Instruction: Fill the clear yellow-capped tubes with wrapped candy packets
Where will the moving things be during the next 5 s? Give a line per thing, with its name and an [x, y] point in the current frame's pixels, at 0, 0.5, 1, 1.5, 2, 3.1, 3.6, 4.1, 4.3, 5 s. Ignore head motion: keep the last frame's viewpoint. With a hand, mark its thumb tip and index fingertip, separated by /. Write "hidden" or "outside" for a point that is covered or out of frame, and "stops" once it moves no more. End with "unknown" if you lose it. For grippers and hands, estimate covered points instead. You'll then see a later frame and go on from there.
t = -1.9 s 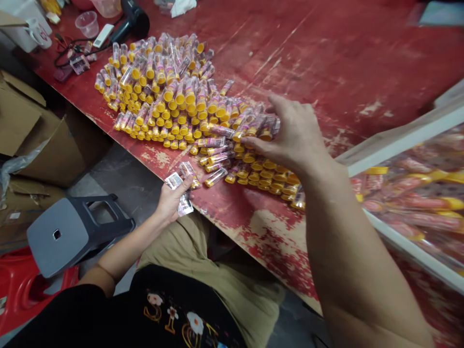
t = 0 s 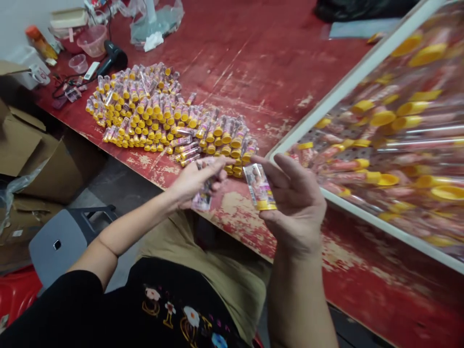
bunch of printed plastic wrappers: [204, 193] [225, 222] [228, 218] [228, 222] [224, 221] [186, 200] [201, 205] [219, 225] [219, 225] [227, 212]
clear yellow-capped tube: [260, 188] [256, 196] [256, 209] [252, 215] [248, 219] [229, 122] [248, 121] stops
left hand: [238, 153]/[231, 169] [282, 200]/[241, 210] [271, 195]/[242, 205] [277, 208]/[242, 211] [270, 204]/[237, 214] [190, 171]/[192, 176] [204, 176]/[212, 175] [244, 203]/[228, 205] [238, 201]/[227, 198] [264, 218]/[245, 217]
right hand: [257, 216]/[282, 158] [244, 221]/[272, 191] [258, 224]/[267, 208] [255, 224]/[261, 218] [250, 229]/[258, 222] [215, 130]/[212, 125] [226, 195]/[223, 188] [239, 210]/[237, 209] [250, 210]/[246, 209] [270, 221]/[281, 210]

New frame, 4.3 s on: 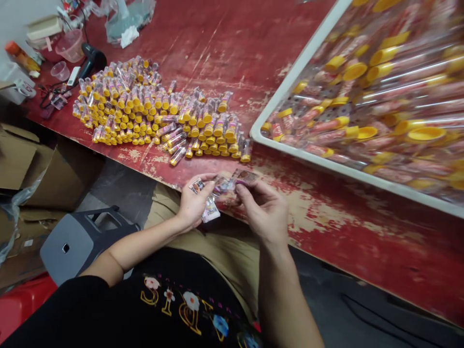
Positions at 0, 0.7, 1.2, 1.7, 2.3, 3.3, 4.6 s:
bunch of printed plastic wrappers: [208, 204] [210, 189] [206, 193] [208, 190] [203, 191] [207, 203] [198, 199]
clear yellow-capped tube: hidden hidden hidden hidden [258, 190] [234, 192] [219, 181]
left hand: [222, 178]/[213, 178] [241, 188]/[229, 192] [239, 183]/[224, 191] [230, 164]/[210, 180] [224, 163]/[211, 177] [233, 182]/[222, 184] [223, 184]/[218, 181]
right hand: [234, 184]/[232, 186] [251, 192]/[261, 179] [253, 196]/[258, 180] [302, 117]/[297, 111] [247, 197]/[249, 183] [244, 214]/[242, 191] [230, 192]/[232, 183]

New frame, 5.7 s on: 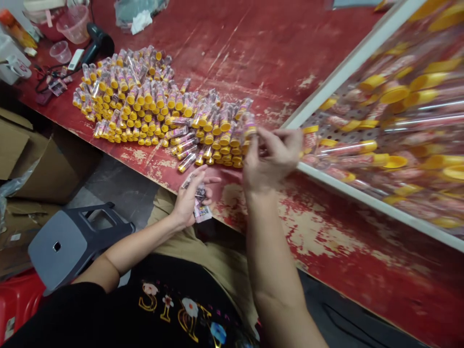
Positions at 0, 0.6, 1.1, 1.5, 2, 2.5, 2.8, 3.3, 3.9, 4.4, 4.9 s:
bunch of printed plastic wrappers: [201, 201] [212, 206] [214, 209] [219, 215] [221, 219] [228, 226] [230, 225] [224, 220] [217, 210] [196, 199] [217, 191]
clear yellow-capped tube: [250, 127] [253, 139] [253, 139] [253, 139] [253, 139] [253, 139] [253, 139] [253, 139] [253, 139] hidden hidden
clear yellow-capped tube: hidden [283, 181] [280, 213] [283, 215] [331, 229] [276, 223] [263, 217] [252, 211] [242, 197] [233, 108] hidden
left hand: [205, 171]/[207, 166] [210, 172]/[224, 166] [245, 192]/[232, 195] [248, 193]/[237, 197] [245, 187]/[228, 199] [257, 195]/[239, 201] [274, 213]/[253, 204] [267, 212]/[252, 188] [253, 195]/[239, 173] [201, 169]/[199, 166] [235, 161]/[222, 160]
right hand: [246, 139]/[245, 135] [257, 175]/[261, 166] [248, 212]/[250, 191] [252, 202]/[254, 198] [350, 228]/[324, 210] [274, 239]/[299, 229] [271, 240]/[277, 222] [258, 228]/[264, 218] [250, 210]/[256, 202] [229, 116]/[225, 115] [309, 114]/[327, 104]

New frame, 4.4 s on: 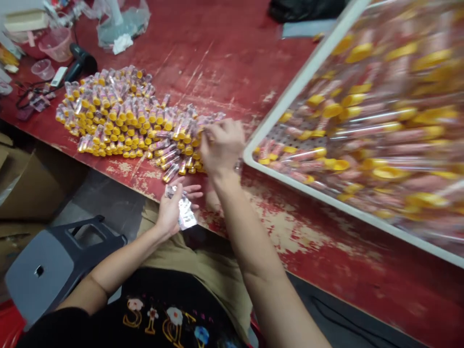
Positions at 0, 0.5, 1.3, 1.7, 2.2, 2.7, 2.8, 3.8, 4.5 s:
bunch of printed plastic wrappers: [184, 209] [202, 201] [242, 229] [223, 233] [224, 236] [216, 234] [218, 237] [221, 227] [219, 230]
clear yellow-capped tube: hidden hidden [297, 226] [273, 241] [270, 237] [263, 237] [260, 236] [258, 224] [249, 227]
left hand: [187, 180]/[185, 176] [216, 172]/[206, 171] [255, 190]/[228, 198] [249, 203]/[228, 209] [252, 205]/[234, 211] [235, 194]/[222, 209] [238, 198]/[225, 211] [256, 224]/[250, 202] [265, 228]/[247, 207]
right hand: [208, 131]/[205, 129] [276, 128]/[290, 119] [282, 219]/[268, 202] [253, 236]/[263, 225] [246, 226]/[247, 222] [253, 241]/[264, 232] [250, 240]/[262, 232] [263, 238]/[270, 230] [252, 236]/[254, 230]

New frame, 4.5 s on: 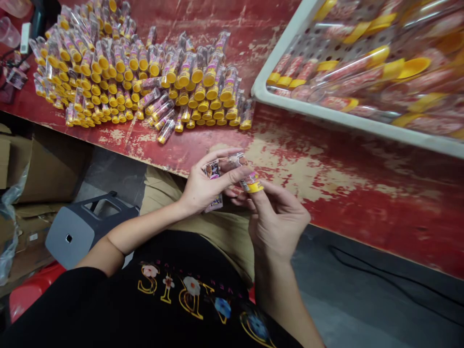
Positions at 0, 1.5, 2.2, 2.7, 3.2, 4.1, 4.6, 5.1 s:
bunch of printed plastic wrappers: [212, 184] [201, 168] [211, 179] [219, 193] [214, 183] [170, 186] [169, 186] [163, 171]
clear yellow-capped tube: hidden hidden [266, 175] [260, 174] [252, 175] [188, 144] [189, 144] [183, 145]
left hand: [262, 171]/[246, 153] [207, 124]/[208, 135] [225, 125]/[212, 153] [252, 155]/[236, 163] [264, 172]/[246, 153] [167, 162]/[166, 157] [168, 157]/[169, 162] [174, 150]/[170, 143]

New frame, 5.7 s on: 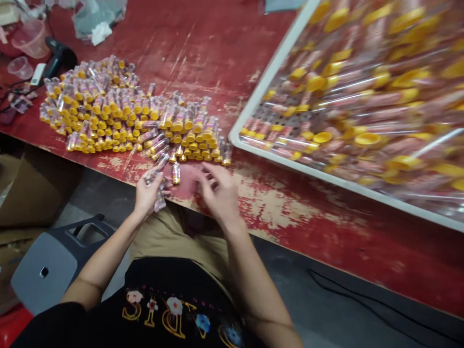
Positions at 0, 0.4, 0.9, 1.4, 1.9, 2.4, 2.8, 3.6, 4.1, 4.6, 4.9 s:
bunch of printed plastic wrappers: [157, 189] [192, 201] [234, 209] [221, 218] [223, 216] [240, 223] [243, 227] [247, 229] [240, 224] [230, 223] [225, 220]
clear yellow-capped tube: hidden hidden hidden [283, 218] [261, 214] [267, 207] [263, 208] [273, 209] [265, 204] [261, 211] [254, 209]
left hand: [169, 170]/[164, 169] [214, 174]/[202, 177] [258, 185]/[226, 184] [240, 182]/[220, 191] [261, 192]/[229, 191] [275, 200]/[242, 194] [285, 213]/[247, 204] [290, 214]/[252, 201] [285, 208]/[250, 193] [266, 209]/[248, 200] [259, 206]/[241, 190]
right hand: [206, 176]/[204, 163] [293, 126]/[289, 131] unknown

